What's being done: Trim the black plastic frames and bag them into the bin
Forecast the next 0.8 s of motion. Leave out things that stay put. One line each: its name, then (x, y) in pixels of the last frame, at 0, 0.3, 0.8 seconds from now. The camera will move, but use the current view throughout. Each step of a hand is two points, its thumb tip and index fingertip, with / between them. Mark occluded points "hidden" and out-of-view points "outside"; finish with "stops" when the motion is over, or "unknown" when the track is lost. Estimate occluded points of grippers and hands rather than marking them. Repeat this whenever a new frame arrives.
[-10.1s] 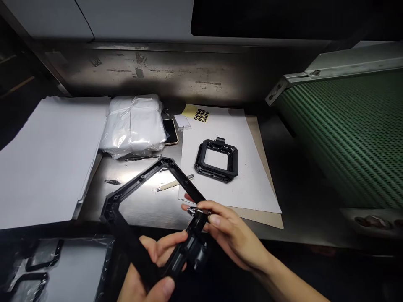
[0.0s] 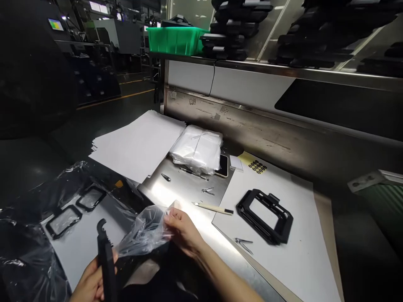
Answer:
black plastic frame: (107, 264) (160, 279) (167, 296)
clear plastic bag: (145, 231) (150, 246) (172, 268)
left hand: (115, 254)/(112, 255) (135, 257)/(129, 232) (144, 261)/(147, 254)
right hand: (165, 213)/(170, 218) (155, 213)/(159, 224) outside

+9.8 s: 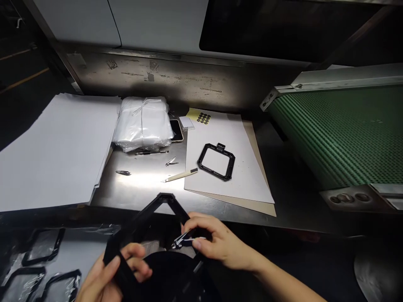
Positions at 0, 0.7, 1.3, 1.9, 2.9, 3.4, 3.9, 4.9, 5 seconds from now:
black plastic frame: (154, 252) (144, 242) (148, 233) (153, 247) (160, 253) (161, 251) (164, 248) (159, 218) (157, 216)
metal nail clipper: (183, 241) (206, 182) stops
left hand: (126, 247)/(138, 251) (124, 211)/(117, 234) (135, 201)/(128, 220) (145, 209)/(137, 226) (149, 216)/(142, 238) (149, 216)/(142, 238) (151, 215)/(145, 234) (147, 202)/(147, 210) (143, 201)/(148, 209)
right hand: (190, 242)/(183, 239) (205, 185)/(204, 176) (154, 267)/(151, 268) (161, 284)/(161, 286) (157, 294)/outside (167, 273)/(162, 284) unknown

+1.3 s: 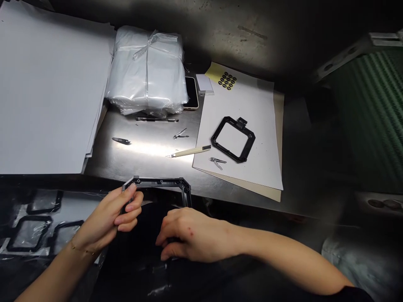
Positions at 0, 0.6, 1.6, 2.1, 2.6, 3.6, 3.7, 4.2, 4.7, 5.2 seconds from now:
black plastic frame: (156, 222) (160, 234) (170, 242) (171, 241) (174, 237) (165, 199) (162, 195) (155, 196) stops
cream utility knife: (190, 152) (190, 152) (190, 152) (190, 152) (190, 152) (187, 152) (186, 148) (168, 175) (167, 174) (165, 177)
left hand: (139, 183)/(131, 206) (150, 192)/(141, 212) (157, 203)/(149, 230) (156, 202)/(148, 229) (158, 199)/(151, 222) (151, 180)/(151, 189) (146, 178)/(152, 186) (139, 181)/(146, 191) stops
right hand: (163, 259)/(159, 258) (168, 268)/(168, 268) (165, 282)/(167, 287) (177, 264)/(171, 273) unknown

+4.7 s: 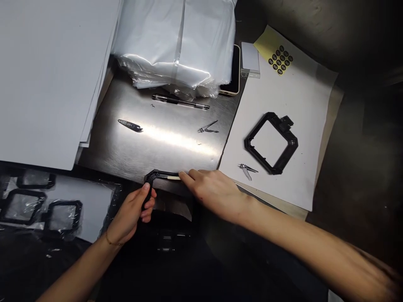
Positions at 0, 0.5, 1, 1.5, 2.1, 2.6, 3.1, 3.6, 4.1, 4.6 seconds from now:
black plastic frame: (167, 206) (169, 205) (169, 204) (170, 204) (170, 204) (169, 204) (169, 205) (169, 205) (169, 211) (157, 218)
cream utility knife: (186, 179) (185, 185) (191, 186) (190, 185) (190, 189) (194, 184) (212, 160) stops
left hand: (149, 184)/(156, 195) (150, 182)/(154, 195) (151, 182)/(156, 195) (150, 183)/(155, 195) (150, 182)/(155, 194) (150, 183)/(155, 195) (150, 183)/(155, 194) (149, 183)/(154, 194) (148, 183)/(153, 194) (133, 180)/(143, 193)
right hand: (197, 181)/(187, 181) (189, 187)/(182, 182) (203, 190)/(191, 185) (189, 187)/(194, 195) (185, 189)/(189, 198) (189, 182)/(193, 190) (168, 180)/(165, 175) (161, 177)/(159, 177) (170, 186)/(168, 193) (195, 237)/(183, 239)

